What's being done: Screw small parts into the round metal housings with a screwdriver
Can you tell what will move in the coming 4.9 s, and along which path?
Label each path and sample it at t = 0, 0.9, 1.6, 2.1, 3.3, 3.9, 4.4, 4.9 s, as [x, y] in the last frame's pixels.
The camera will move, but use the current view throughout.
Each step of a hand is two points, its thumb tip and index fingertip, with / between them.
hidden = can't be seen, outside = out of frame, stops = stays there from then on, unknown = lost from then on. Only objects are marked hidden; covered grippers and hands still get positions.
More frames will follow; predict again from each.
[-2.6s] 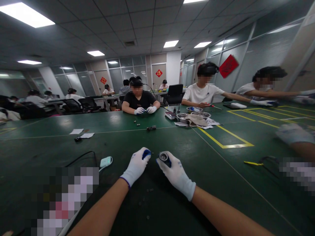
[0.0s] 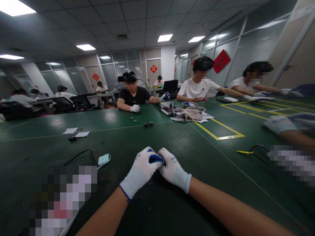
right hand: [159, 163]/[157, 163] [158, 160]/[158, 162] [162, 156]/[162, 157] [167, 155]/[166, 153] [163, 158]/[162, 157] [163, 158]/[162, 157] [162, 158]/[161, 159] [161, 161]/[160, 160]

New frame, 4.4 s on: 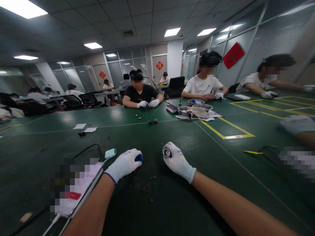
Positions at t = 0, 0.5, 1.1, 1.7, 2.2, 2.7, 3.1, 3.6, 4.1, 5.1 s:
round black and silver metal housing: [166, 153] [166, 155] [164, 157] [165, 155] [166, 157] [165, 161] [164, 161] [165, 156] [167, 154] [166, 158]
left hand: [139, 163]/[142, 160] [147, 162]/[151, 158] [146, 159]/[147, 157] [144, 159]/[147, 158] [155, 158]/[159, 155] [163, 162]/[164, 164] [162, 162]/[163, 167] [154, 154]/[154, 145] [162, 145]/[162, 143] [164, 160]/[164, 161]
right hand: [165, 155]/[164, 155] [164, 157]/[163, 157] [163, 160]/[161, 158] [163, 158]/[163, 158] [163, 160]/[162, 159] [159, 163]/[160, 163] [158, 164]/[158, 164] [163, 158]/[162, 157] [165, 156]/[163, 155] [159, 160]/[162, 161]

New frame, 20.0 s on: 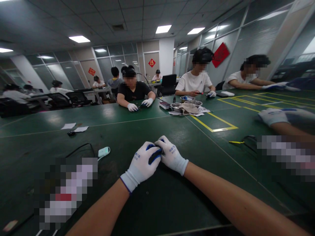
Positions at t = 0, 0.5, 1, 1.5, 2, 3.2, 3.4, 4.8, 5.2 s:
right hand: [156, 150]/[153, 147] [157, 151]/[152, 139] [156, 153]/[153, 144] [156, 154]/[152, 147] [155, 155]/[152, 148] stops

